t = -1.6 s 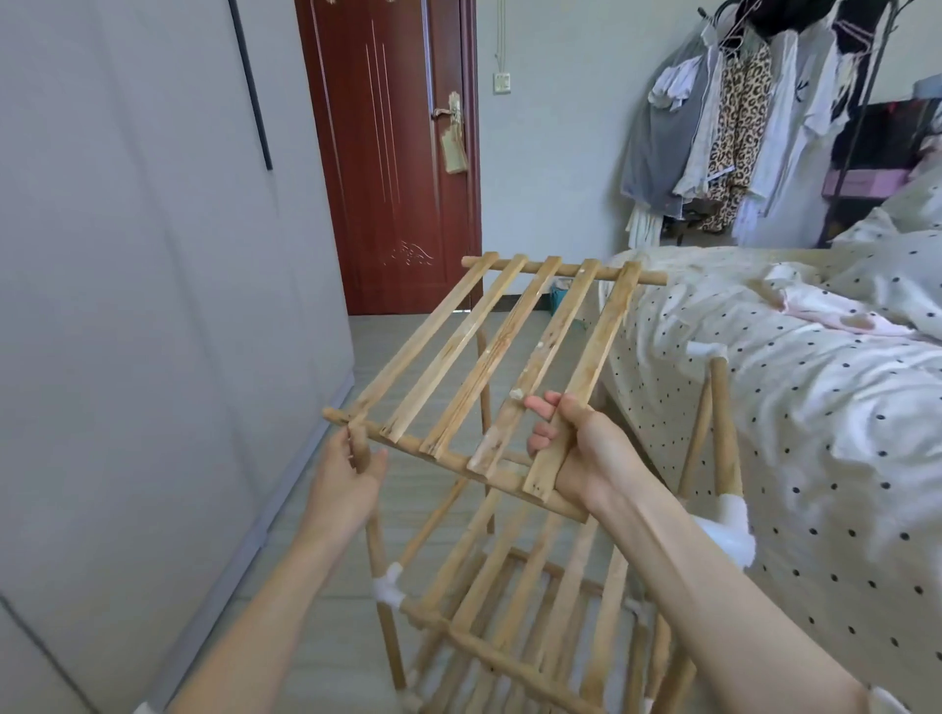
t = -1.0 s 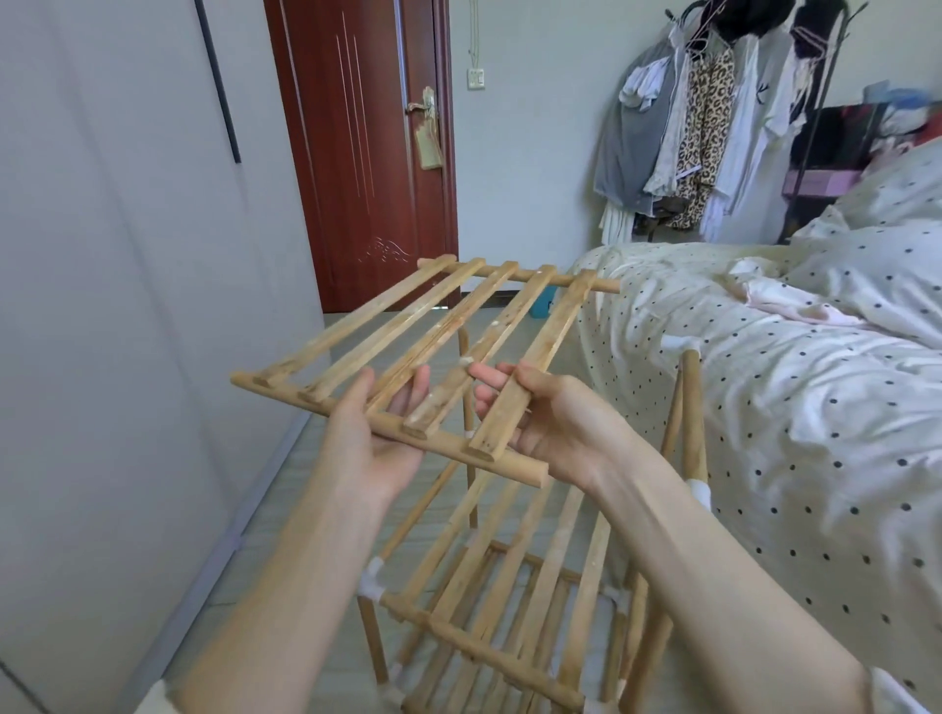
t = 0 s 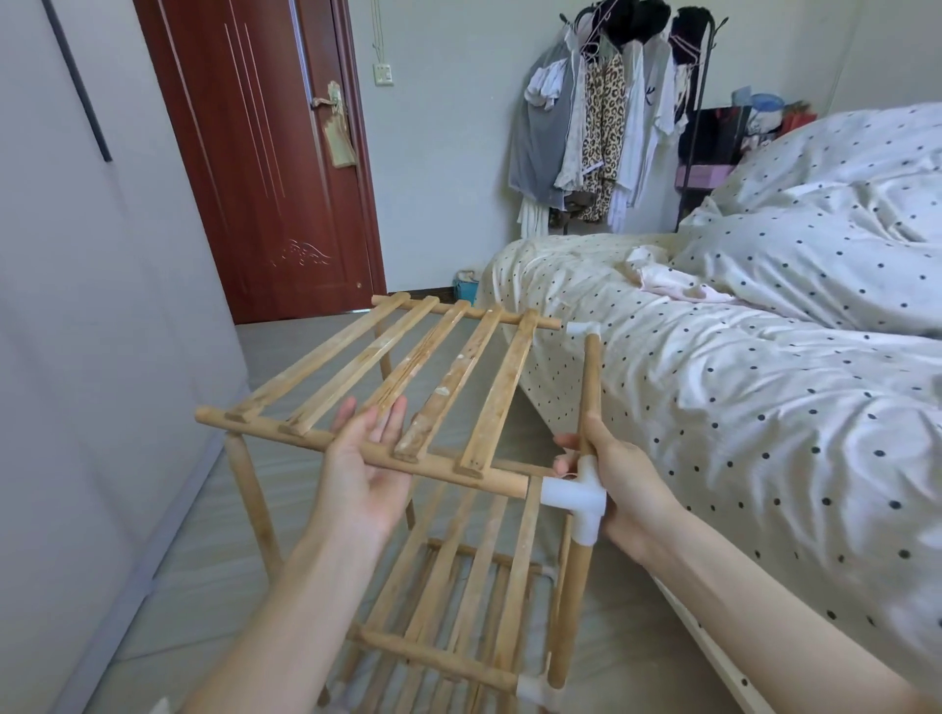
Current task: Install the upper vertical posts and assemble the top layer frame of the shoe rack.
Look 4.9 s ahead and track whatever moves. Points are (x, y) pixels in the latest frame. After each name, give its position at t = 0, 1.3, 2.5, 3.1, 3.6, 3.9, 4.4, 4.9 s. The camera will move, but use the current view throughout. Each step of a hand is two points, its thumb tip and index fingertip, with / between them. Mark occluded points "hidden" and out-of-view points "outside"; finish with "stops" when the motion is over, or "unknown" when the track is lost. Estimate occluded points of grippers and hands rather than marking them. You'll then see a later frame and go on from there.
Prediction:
slatted wooden shelf panel: (415, 362) (425, 376) (417, 376) (408, 380) (423, 377) (418, 342) (444, 340) (450, 341)
wooden shoe rack frame: (456, 567) (458, 565) (453, 562) (446, 572) (501, 528) (531, 490) (536, 480) (541, 481)
left hand: (386, 411)/(366, 386) (397, 418)/(408, 418) (350, 408)/(366, 412) (304, 413)/(308, 424) (542, 341)/(546, 311) (581, 357)/(596, 333) (583, 365)/(581, 363) (578, 366)/(612, 333)
right hand: (584, 411)/(550, 440) (578, 416)/(548, 443) (585, 388)/(578, 378) (582, 390)/(578, 379) (598, 390)/(598, 419) (629, 333)/(629, 341) (630, 351)/(626, 366) (633, 356)/(622, 370)

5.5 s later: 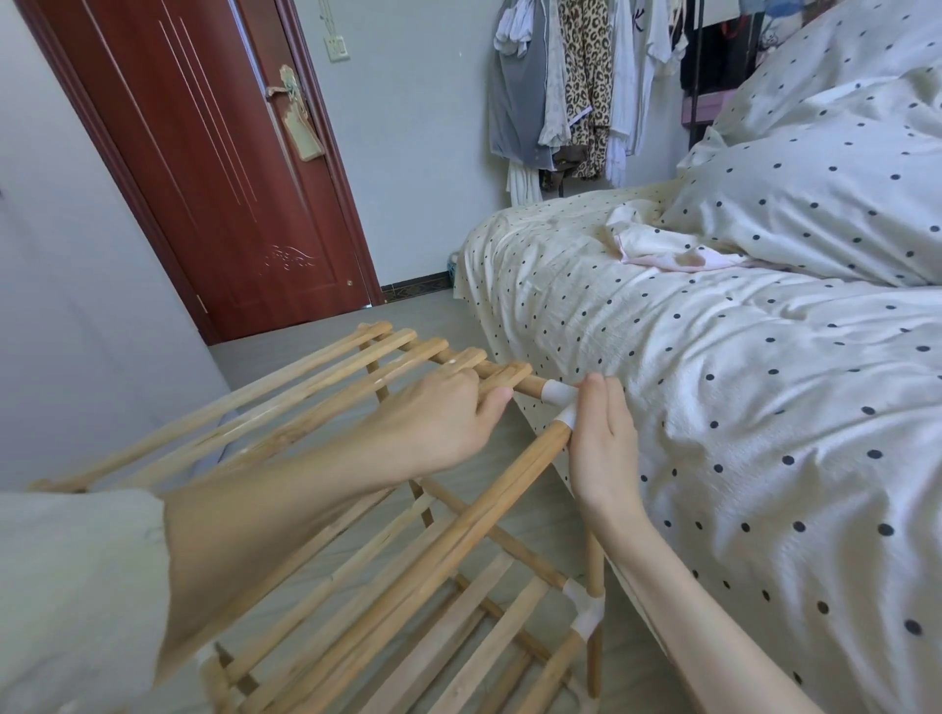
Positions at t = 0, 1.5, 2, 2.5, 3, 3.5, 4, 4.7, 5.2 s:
slatted wooden shelf panel: (324, 420) outside (26, 583) (43, 587) (97, 570) (147, 518) (142, 538) (56, 499) outside
wooden shoe rack frame: (427, 589) outside outside outside outside outside outside outside outside
left hand: (512, 378)/(474, 416) (184, 647)/(255, 596) (339, 667)/(324, 647) (351, 645)/(307, 655) (357, 651)/(326, 645) (221, 646)/(237, 489) (70, 677)/(64, 645) outside outside
right hand: (595, 377)/(574, 411) (451, 504)/(413, 523) (493, 458)/(457, 493) (482, 474)/(449, 507) (486, 474)/(453, 507) (566, 437)/(537, 452) (445, 549)/(579, 490) (382, 520)/(443, 455) (429, 513)/(459, 460)

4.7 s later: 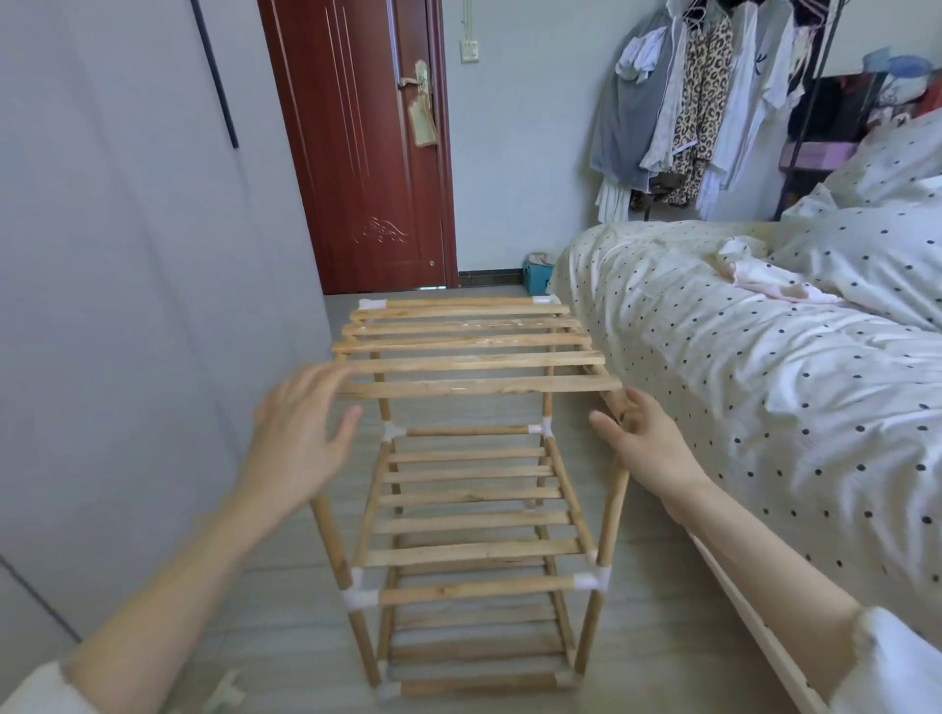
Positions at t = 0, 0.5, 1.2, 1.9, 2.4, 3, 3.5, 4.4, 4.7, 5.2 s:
slatted wooden shelf panel: (471, 346) (474, 360) (463, 383) (463, 397) (469, 395) (462, 385) (440, 362) stops
wooden shoe rack frame: (471, 498) (485, 513) (470, 549) (480, 579) (478, 577) (469, 558) (454, 521) (462, 517) stops
left hand: (358, 402)/(351, 373) (390, 468)/(393, 450) (248, 391)/(266, 387) (259, 393)/(288, 393) (268, 403)/(296, 391) (263, 398)/(266, 399) (375, 416)/(338, 392) (328, 616)/(356, 606) (186, 650)/(214, 638) outside
right hand: (593, 409)/(619, 385) (613, 415)/(631, 389) (519, 403)/(504, 431) (549, 386)/(550, 409) (555, 390)/(547, 413) (547, 379)/(535, 399) (510, 374)/(480, 387) (443, 695)/outside (305, 684)/(329, 688) (311, 682)/(312, 658)

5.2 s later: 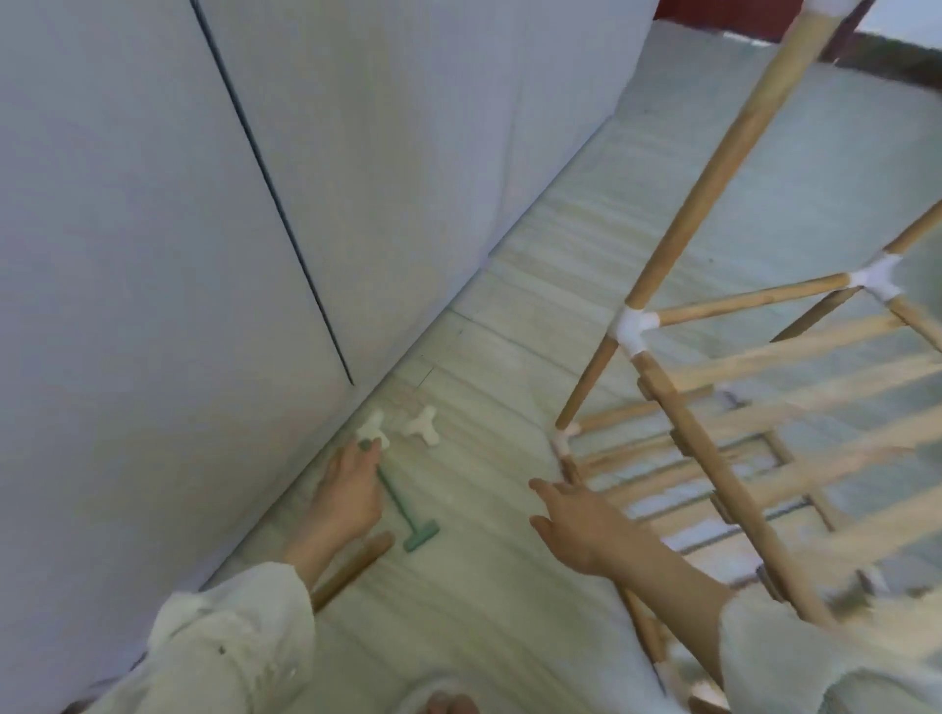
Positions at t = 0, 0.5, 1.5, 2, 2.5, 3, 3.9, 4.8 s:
wooden shoe rack frame: (780, 405) (780, 405) (780, 405) (780, 405) (780, 405) (780, 405) (777, 435) (779, 435)
left hand: (367, 484)/(372, 434) (391, 450)/(396, 434) unknown
right hand: (530, 505)/(529, 472) (521, 543)/(524, 524) unknown

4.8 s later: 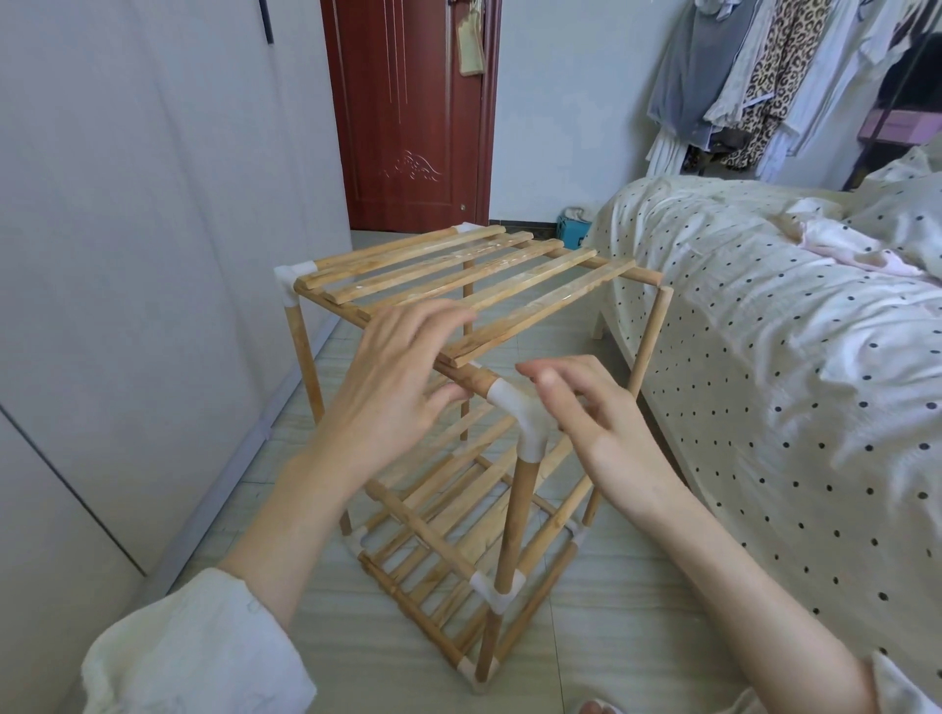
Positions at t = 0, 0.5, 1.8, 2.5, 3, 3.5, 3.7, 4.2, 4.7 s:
slatted wooden shelf panel: (464, 280) (467, 280) (454, 278) (464, 283) (460, 293) (457, 298) (459, 294) (452, 268) (427, 253)
wooden shoe rack frame: (468, 464) (460, 454) (450, 445) (465, 456) (471, 461) (478, 463) (474, 461) (442, 434) (426, 431)
white three-way plastic connector: (527, 415) (526, 423) (538, 398) (553, 405) (633, 383) (636, 396) (632, 390) (244, 317) (244, 317)
left hand: (474, 390)/(474, 317) (476, 382)/(472, 361) (500, 374)/(508, 339) (523, 380)/(537, 355) (532, 386)/(520, 350) (554, 364)/(522, 369) (550, 357)/(523, 364) (478, 336)/(479, 285) (234, 517)/(237, 475)
right hand: (531, 366)/(508, 371) (583, 305)/(508, 342) (537, 352)/(534, 375) (555, 374)/(560, 404) (619, 343)/(615, 362) (623, 309)/(612, 352) (627, 313)/(616, 350) (547, 397)/(533, 409) (317, 414)/(336, 417)

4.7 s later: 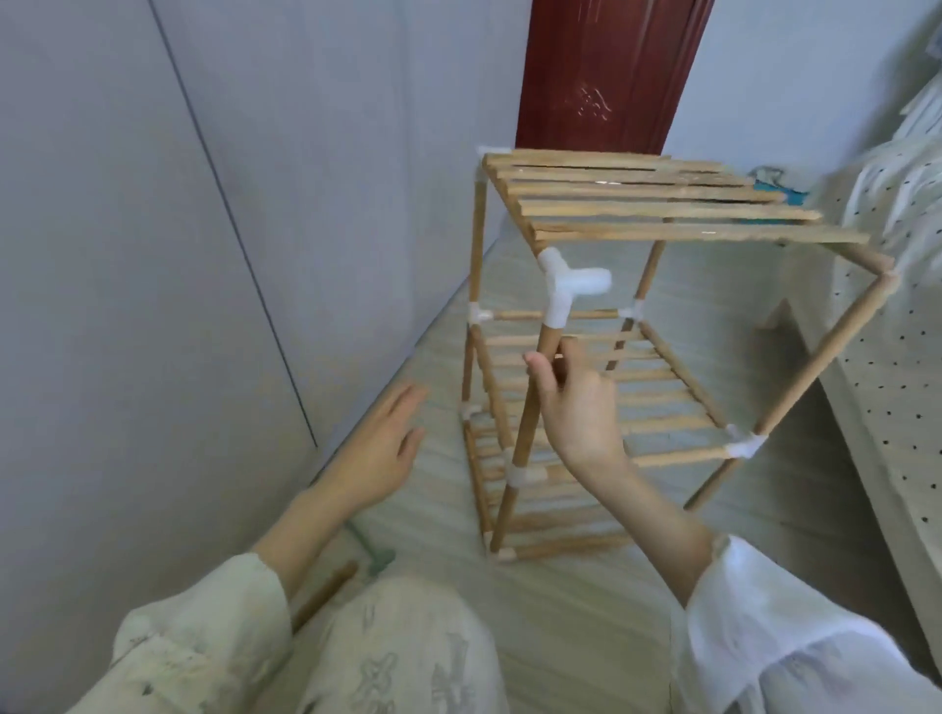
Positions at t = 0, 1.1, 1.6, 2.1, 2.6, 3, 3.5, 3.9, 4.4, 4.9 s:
slatted wooden shelf panel: (640, 194) (657, 213) stops
wooden shoe rack frame: (603, 390) (591, 391) (591, 391) (598, 392) (598, 390) (604, 385) (610, 377) (622, 373) (610, 381) (602, 388)
white three-way plastic connector: (565, 284) (565, 284) (565, 284) (478, 229) (471, 237) stops
wooden dowel rod: (324, 596) (330, 499) (530, 318) (681, 300) (681, 312) (670, 291) (662, 293) (666, 295) (663, 296) (654, 300)
left hand: (420, 425)/(423, 387) (341, 452)/(337, 454) (472, 272)/(459, 264) (456, 203)/(466, 197) (469, 216)/(474, 204) (463, 212)/(472, 201) (470, 217)/(471, 204) (469, 271)/(453, 241) (473, 304)/(474, 261) (468, 328)/(473, 261)
right hand: (528, 348)/(539, 355) (462, 380)/(451, 396) (568, 362)/(558, 345) (641, 272)/(625, 242) (634, 288)/(617, 282) (609, 268)/(615, 285) (601, 261)/(604, 254) (614, 268)/(608, 243) (615, 275)/(619, 267) (609, 290)/(604, 260)

